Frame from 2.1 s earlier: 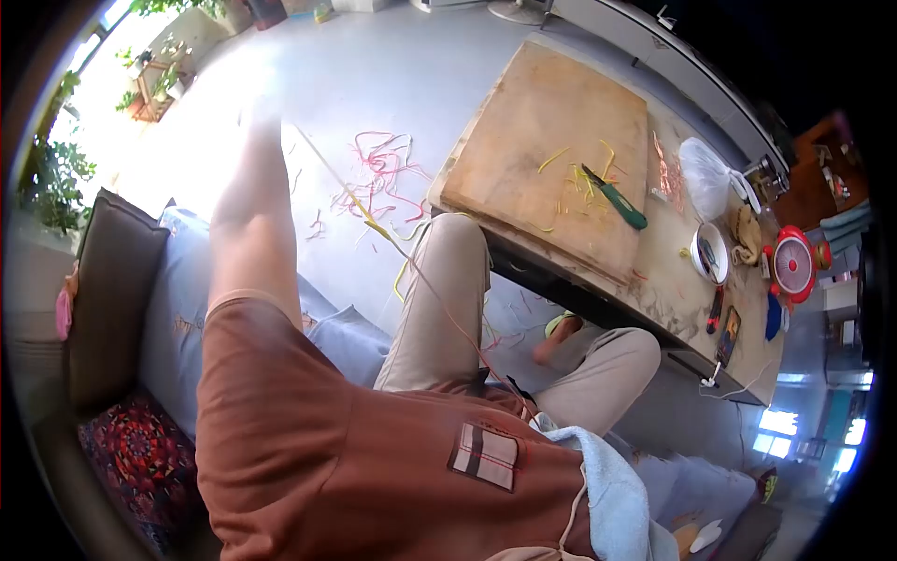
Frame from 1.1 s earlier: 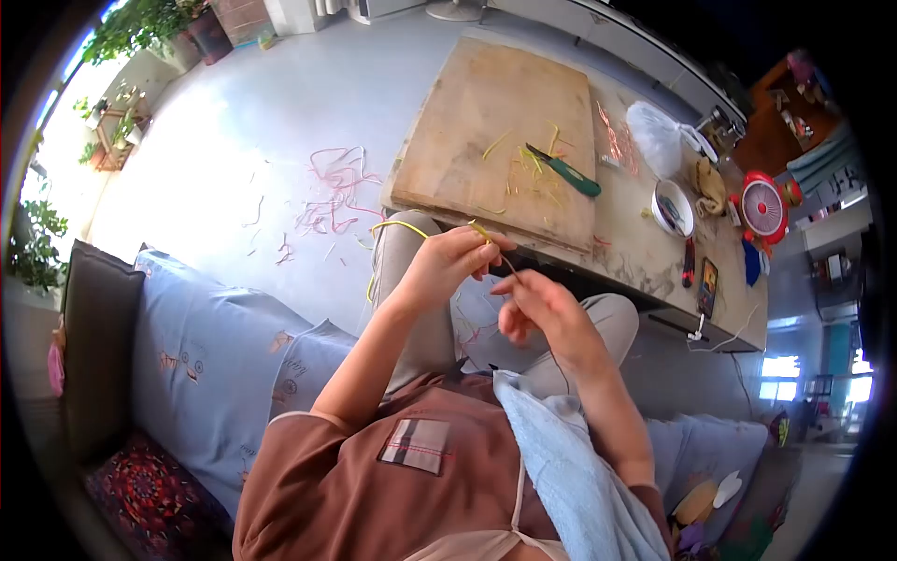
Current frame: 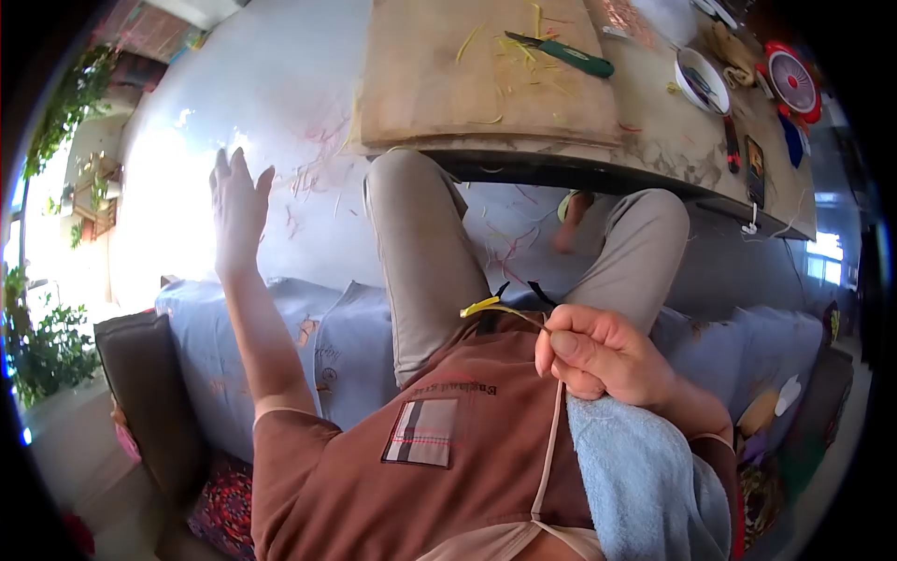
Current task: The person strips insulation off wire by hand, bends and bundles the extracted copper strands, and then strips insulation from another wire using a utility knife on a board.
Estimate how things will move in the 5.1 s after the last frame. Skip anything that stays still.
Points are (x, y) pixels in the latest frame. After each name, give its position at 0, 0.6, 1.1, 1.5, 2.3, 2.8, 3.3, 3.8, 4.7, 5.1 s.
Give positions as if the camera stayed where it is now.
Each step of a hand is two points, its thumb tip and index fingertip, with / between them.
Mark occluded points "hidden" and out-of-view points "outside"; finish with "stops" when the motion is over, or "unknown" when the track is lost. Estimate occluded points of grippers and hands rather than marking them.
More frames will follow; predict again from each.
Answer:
long bare copper wire: (535, 323) (567, 298) (588, 315) (589, 223) (555, 234) (582, 217) (557, 237) (571, 262) (563, 337) (591, 311)
left hand: (263, 156)/(252, 142) (517, 292)/(531, 272) (544, 293)/(560, 284) (571, 168)/(566, 176) (500, 220)/(528, 204) (551, 175)/(550, 169) (535, 217)/(517, 181) (541, 246)/(534, 255) (526, 291)/(530, 319) (549, 291)/(543, 291)
right hand: (556, 336)/(547, 366) (595, 317)/(573, 346) (615, 331)/(589, 357) (612, 251)/(583, 274) (571, 258)/(544, 275) (609, 256)/(578, 276) (573, 276)/(551, 290) (590, 286)/(567, 303) (589, 350)/(571, 365) (609, 333)/(590, 348)

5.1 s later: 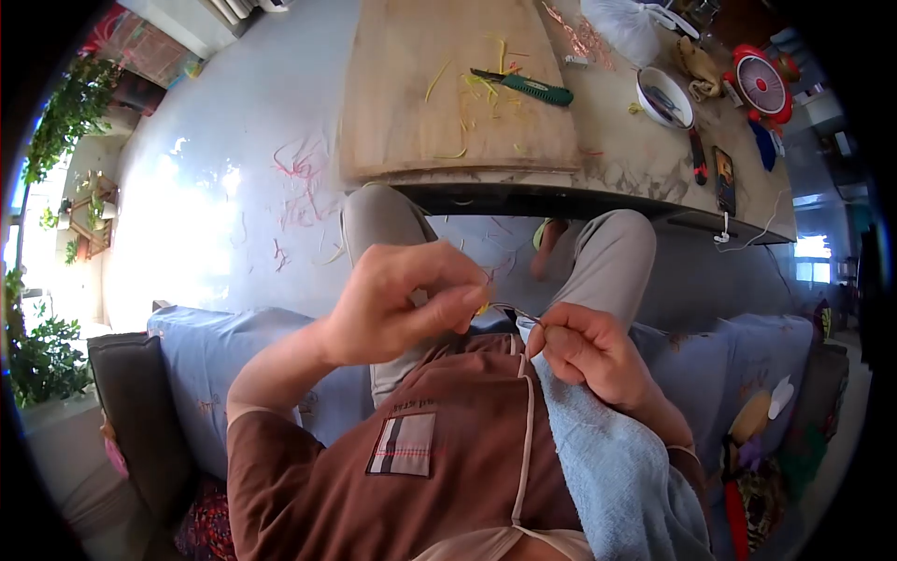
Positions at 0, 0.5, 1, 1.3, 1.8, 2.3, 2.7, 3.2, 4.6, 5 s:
long bare copper wire: (523, 314) (515, 297) (464, 292) (468, 382) (488, 322) (572, 298) (502, 253) (484, 397) (592, 138) (533, 154)
left hand: (475, 295)/(472, 296) (446, 255)/(459, 268) (434, 309)/(427, 309) (424, 385)/(431, 382) (457, 345)/(461, 318) (371, 333)/(395, 318) (480, 277)/(511, 229) (444, 412)/(448, 419) (384, 17)/(433, 19) (415, 37)/(427, 53)
right hand: (548, 336)/(531, 351) (540, 316)/(519, 334) (490, 299)/(463, 325) (508, 379)/(460, 377) (511, 323)/(491, 346) (584, 317)/(560, 348) (525, 257)/(502, 286) (518, 392)/(492, 401) (657, 268)/(649, 245) (625, 274)/(619, 256)

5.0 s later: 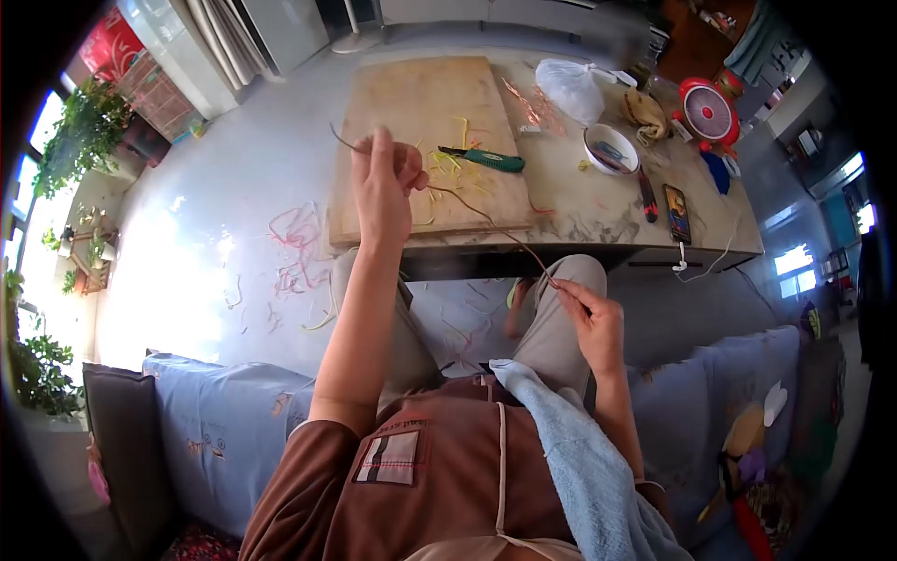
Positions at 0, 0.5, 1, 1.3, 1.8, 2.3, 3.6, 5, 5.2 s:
long bare copper wire: (469, 208) (505, 254) (541, 308) (575, 271) (555, 312) (601, 358) (709, 342) hidden (694, 228)
left hand: (383, 128)/(392, 139) (466, 171)/(480, 199) (519, 314)/(518, 277) (510, 306)/(504, 287) (516, 341)/(500, 329) (561, 369)/(550, 359) (664, 213)/(664, 192) unknown
right hand: (561, 296)/(555, 283) (544, 296)/(541, 282) (548, 326)/(559, 319) (587, 314)/(600, 311) (588, 306)/(574, 298) (645, 354)/(626, 344) (743, 304)/(721, 324) unknown

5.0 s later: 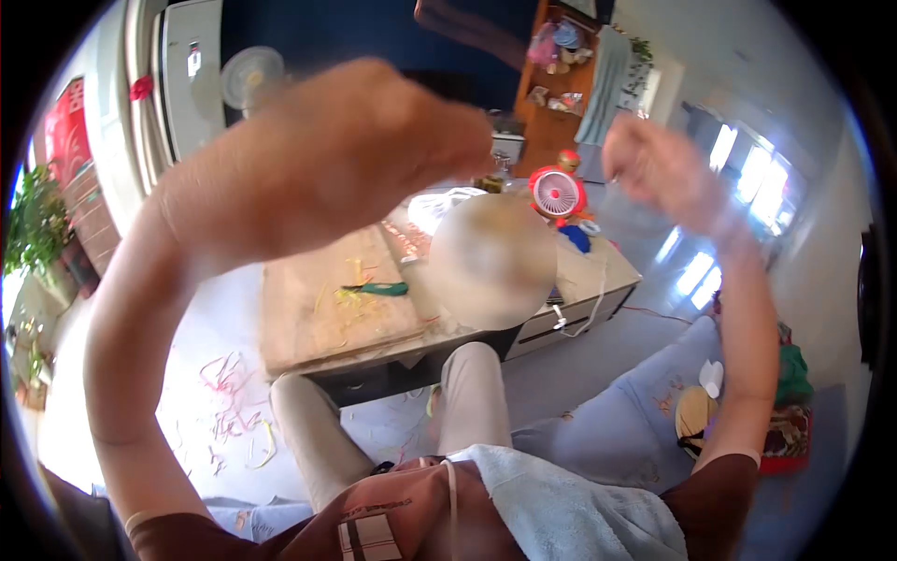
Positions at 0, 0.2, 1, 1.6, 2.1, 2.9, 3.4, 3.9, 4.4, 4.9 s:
long bare copper wire: (540, 168) (421, 241) (416, 299) (426, 322) (391, 290) (399, 164) (388, 159) (445, 227) (471, 258) (390, 329)
left hand: (458, 169)/(449, 168) (370, 236)/(365, 228) (376, 305)/(390, 257) (392, 313)/(384, 304) (354, 278)/(336, 270) (520, 66)/(473, 89) (482, 8)/(457, 60) unknown
right hand: (614, 153)/(610, 176) (520, 248)/(520, 237) (445, 345)/(455, 332) (423, 352)/(459, 353) (426, 326)/(437, 331) (333, 193)/(319, 175) (346, 179)/(355, 206) unknown

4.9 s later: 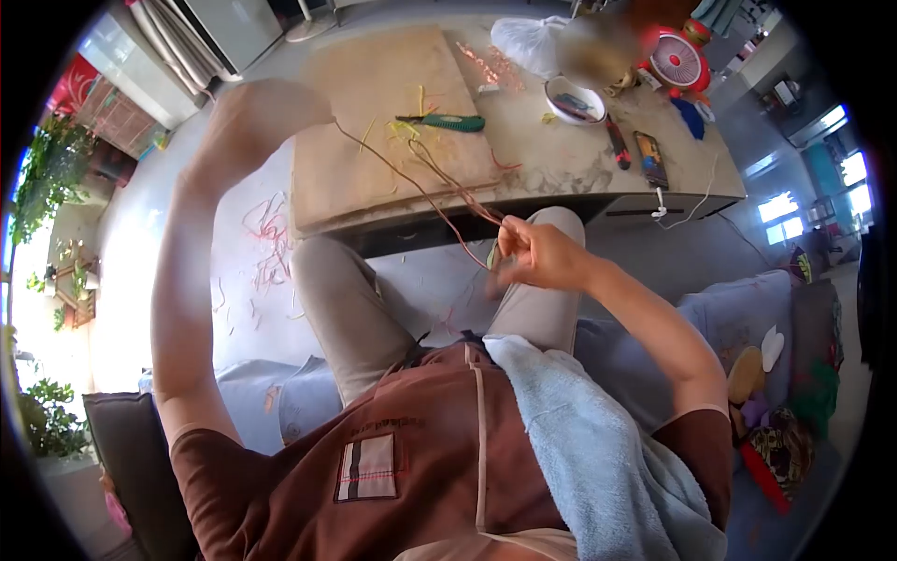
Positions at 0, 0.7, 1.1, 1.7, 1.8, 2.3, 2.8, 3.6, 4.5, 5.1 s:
long bare copper wire: (448, 196) (441, 203) (407, 194) (410, 226) (417, 230) (411, 241) (407, 241) (377, 227) (415, 194) (430, 160)
left hand: (316, 117)/(313, 109) (441, 184)/(422, 159) (425, 187)/(433, 203) (404, 182)/(418, 199) (406, 183)/(421, 200) (364, 169)/(379, 196) (352, 165)/(369, 194) (298, 175)/(316, 169) (341, 174)/(343, 143) (384, 146)/(378, 138)
right hand: (497, 273)/(502, 245) (437, 271)/(444, 265) (426, 285)/(429, 271) (431, 265)/(431, 279) (428, 263)/(434, 278) (420, 272)/(432, 276) (408, 255)/(397, 265) (405, 257)/(412, 274) (422, 222)/(433, 216) (430, 189)/(439, 188)

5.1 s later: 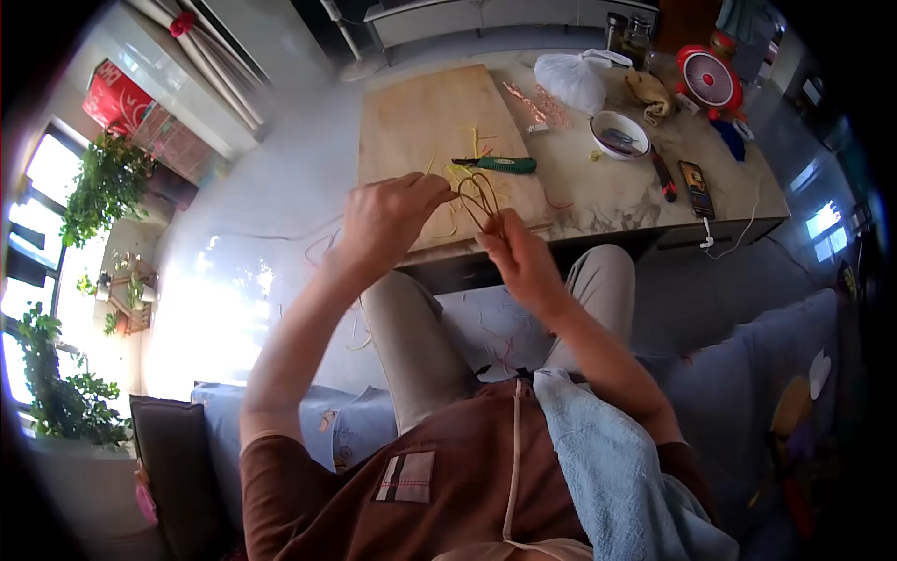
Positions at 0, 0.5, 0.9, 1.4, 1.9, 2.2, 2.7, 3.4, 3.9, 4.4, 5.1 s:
long bare copper wire: (484, 208) (473, 185) (461, 182) (447, 194) (433, 204) (431, 210) (395, 219) (377, 208) (390, 212) (445, 190) (462, 222)
left hand: (442, 195)/(436, 188) (446, 140)/(446, 147) (473, 124)/(449, 129) (437, 115)/(432, 124) (410, 116)/(404, 148) (391, 122)/(397, 158) (308, 138)/(325, 171) (261, 153)/(285, 190) (265, 150)/(284, 180) (441, 137)/(446, 170) (352, 139)/(387, 175)
right hand: (485, 234)/(493, 233) (448, 177)/(455, 178) (440, 173)/(442, 155) (432, 209)/(437, 229) (433, 243)/(448, 243) (431, 237)/(448, 232) (452, 229)/(436, 248) (493, 241)/(474, 242) (458, 268)/(445, 258) (517, 241)/(516, 237) (495, 278)/(479, 264)

